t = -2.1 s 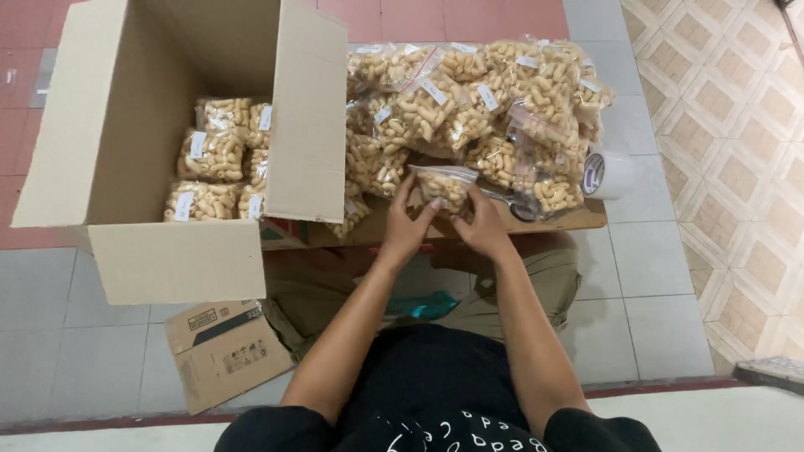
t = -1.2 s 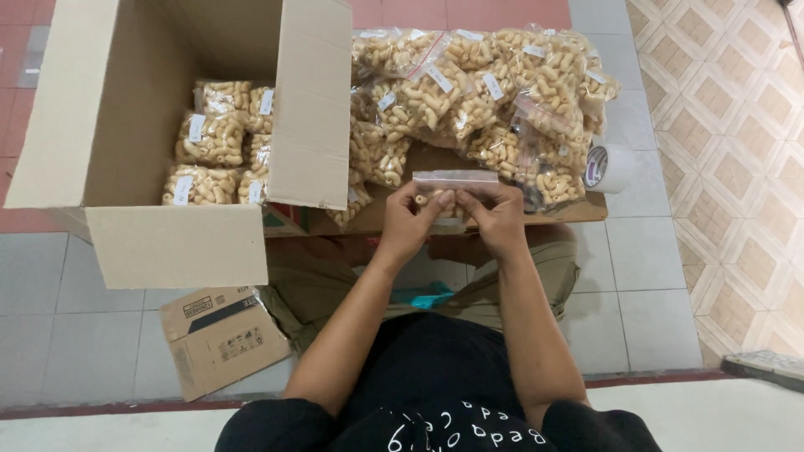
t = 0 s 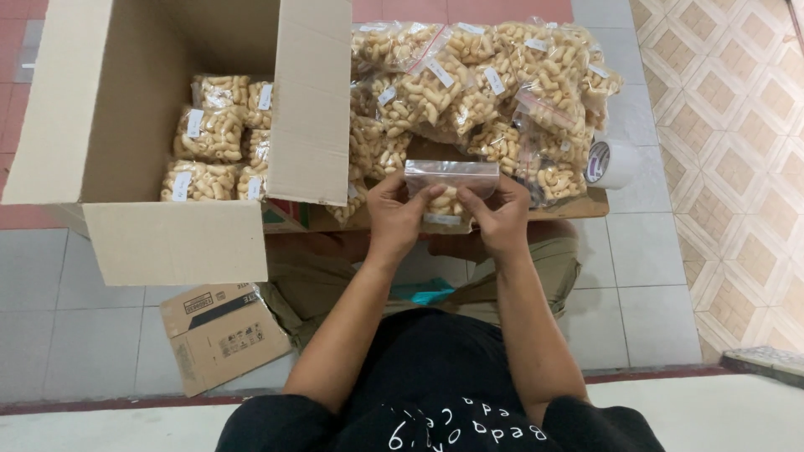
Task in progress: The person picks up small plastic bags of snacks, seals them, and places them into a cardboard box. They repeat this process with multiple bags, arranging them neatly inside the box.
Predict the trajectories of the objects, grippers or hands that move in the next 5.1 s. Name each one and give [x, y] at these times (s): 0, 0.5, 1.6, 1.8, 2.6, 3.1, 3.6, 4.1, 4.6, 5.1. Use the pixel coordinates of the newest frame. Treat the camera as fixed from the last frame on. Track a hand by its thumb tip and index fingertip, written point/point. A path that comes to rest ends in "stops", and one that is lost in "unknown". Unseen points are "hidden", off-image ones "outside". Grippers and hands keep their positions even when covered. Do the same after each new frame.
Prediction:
clear zip bag of macaroni snacks: [448, 200] [449, 195] [448, 204] [448, 200] [442, 196] [449, 191] [443, 189] [441, 190] [435, 185] [431, 185]
left hand: [443, 187]/[432, 179] [454, 191]/[438, 199] [455, 227]/[441, 179] [452, 217]/[436, 178] [442, 207]/[405, 152] [457, 217]/[422, 151] [445, 203]/[418, 184] [451, 204]/[431, 176] [439, 198]/[418, 168] [433, 211]/[409, 164]
right hand: [457, 190]/[464, 193] [450, 187]/[461, 183] [477, 172]/[474, 170] [486, 172]/[527, 142] [437, 221]/[455, 175] [455, 199]/[476, 160] [470, 186]/[462, 169] [462, 178]/[457, 188] [438, 192]/[441, 179] [441, 194]/[440, 179]

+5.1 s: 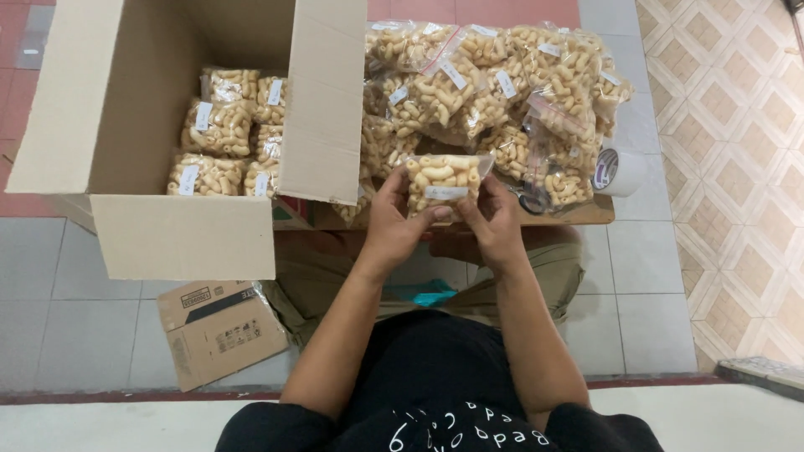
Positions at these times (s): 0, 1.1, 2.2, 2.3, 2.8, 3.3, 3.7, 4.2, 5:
clear zip bag of macaroni snacks: [443, 186] [452, 190] [454, 194] [454, 194] [453, 188] [461, 186] [454, 185] [450, 186] [453, 178]
left hand: [445, 212]/[421, 164] [462, 214]/[437, 157] [457, 194]/[446, 169] [456, 193]/[449, 169] [459, 201]/[442, 165] [470, 223]/[448, 172] [459, 213]/[440, 174] [447, 198]/[432, 176] [441, 210]/[421, 170]
right hand: [455, 196]/[453, 180] [468, 179]/[469, 169] [481, 179]/[466, 165] [483, 181]/[468, 166] [472, 196]/[476, 157] [473, 171]/[482, 193] [461, 203]/[466, 180] [453, 197]/[463, 184] [471, 184]/[472, 173]

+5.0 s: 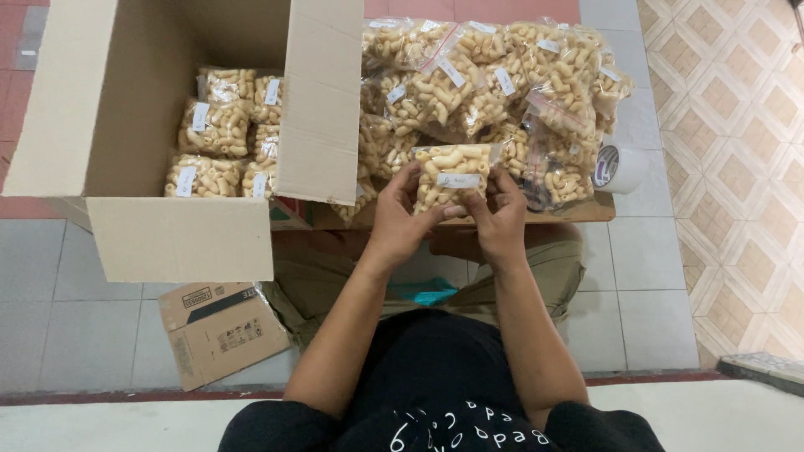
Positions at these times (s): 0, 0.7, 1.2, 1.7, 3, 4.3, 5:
left hand: [440, 210]/[420, 169] [457, 207]/[438, 164] [441, 188]/[435, 173] [447, 191]/[430, 177] [446, 187]/[434, 161] [451, 208]/[432, 172] [457, 214]/[435, 167]
right hand: [470, 183]/[470, 172] [470, 184]/[469, 176] [468, 184]/[466, 180] [459, 183]/[465, 178] [461, 174]/[469, 180] [464, 186]/[481, 174] [456, 200]/[480, 163]

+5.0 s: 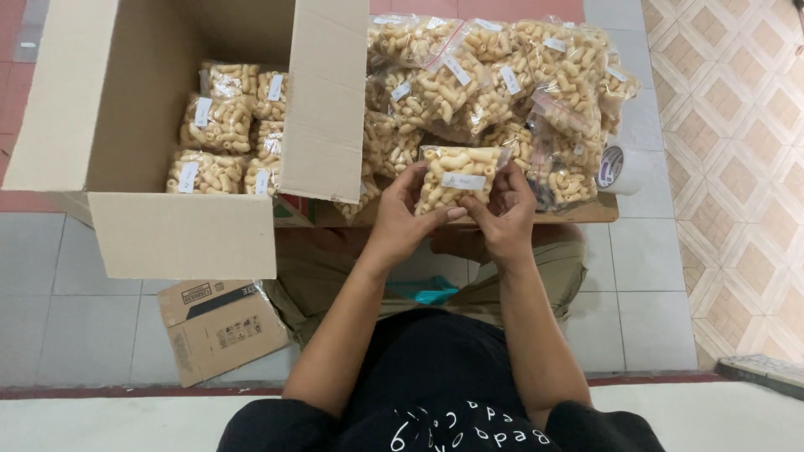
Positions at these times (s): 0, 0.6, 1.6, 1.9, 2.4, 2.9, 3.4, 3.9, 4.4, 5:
clear zip bag of macaroni snacks: [459, 180] [458, 179] [458, 185] [458, 186] [459, 177] [459, 178] [460, 173] [457, 171] [459, 163] [448, 123]
left hand: [461, 214]/[439, 165] [460, 213]/[439, 162] [449, 186]/[440, 172] [448, 188]/[439, 175] [462, 207]/[439, 168] [453, 199]/[434, 165] [462, 204]/[440, 161] [454, 201]/[431, 165] [454, 189]/[426, 169] [443, 140]/[420, 121]
right hand: [460, 199]/[485, 162] [473, 188]/[477, 174] [488, 171]/[475, 173] [483, 171]/[475, 187] [461, 183]/[477, 181] [495, 173]/[482, 179] [469, 184]/[481, 171] [481, 185]/[504, 144] [474, 167]/[481, 156] [457, 128]/[477, 124]

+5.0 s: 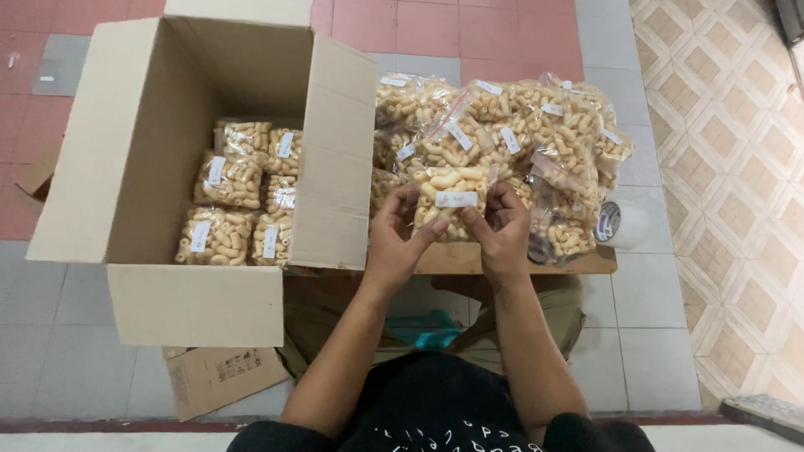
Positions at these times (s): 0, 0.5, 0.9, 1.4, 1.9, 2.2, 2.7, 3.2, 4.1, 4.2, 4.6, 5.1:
clear zip bag of macaroni snacks: [452, 202] [410, 184] [348, 173] [235, 118] [206, 116] [223, 125] [224, 132] stops
left hand: [447, 220]/[425, 199] [408, 221]/[387, 181] [325, 236]/[289, 184] [211, 215]/[223, 186] [241, 207]/[220, 178] [246, 214]/[227, 189] [241, 211]/[231, 196] [237, 213]/[232, 195] [231, 210]/[224, 194] [231, 209]/[223, 195] [228, 209]/[221, 194] [230, 206]/[214, 182]
right hand: [460, 208]/[480, 202] [423, 186]/[446, 172] [356, 168]/[378, 147] [243, 111]/[266, 89] [205, 109]/[211, 81] [220, 114]/[222, 99] [229, 143]/[225, 109] [237, 149]/[227, 121] [242, 141]/[223, 135] [245, 140]/[228, 125] [248, 144]/[232, 136] [235, 132]/[219, 120]

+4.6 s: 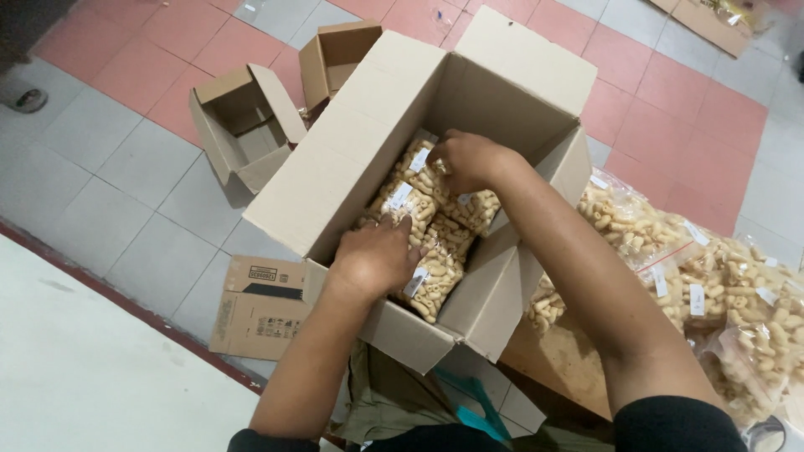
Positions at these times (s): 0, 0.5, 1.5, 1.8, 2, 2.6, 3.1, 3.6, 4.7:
clear zip bag of macaroni snacks: [423, 164] [428, 167] [449, 179] stops
clear zip bag of macaroni snacks: [656, 289] [656, 289] [656, 289] [656, 289] [656, 289] [656, 289] [656, 289] [656, 289] [633, 323]
left hand: [418, 250]/[406, 223] [421, 248]/[408, 212] [656, 432]/[673, 372] [643, 432]/[641, 379] [622, 424]/[618, 371] [616, 429]/[604, 368] [636, 411]/[635, 359] [632, 389]/[635, 334] [618, 386]/[590, 339]
right hand: [443, 183]/[429, 166] [446, 173]/[433, 152] [707, 367]/[716, 341] [721, 388]/[726, 367] [686, 381]/[689, 360] [600, 346]/[603, 325] [644, 354]/[643, 342] [628, 340]/[639, 307] [629, 345]/[658, 351]

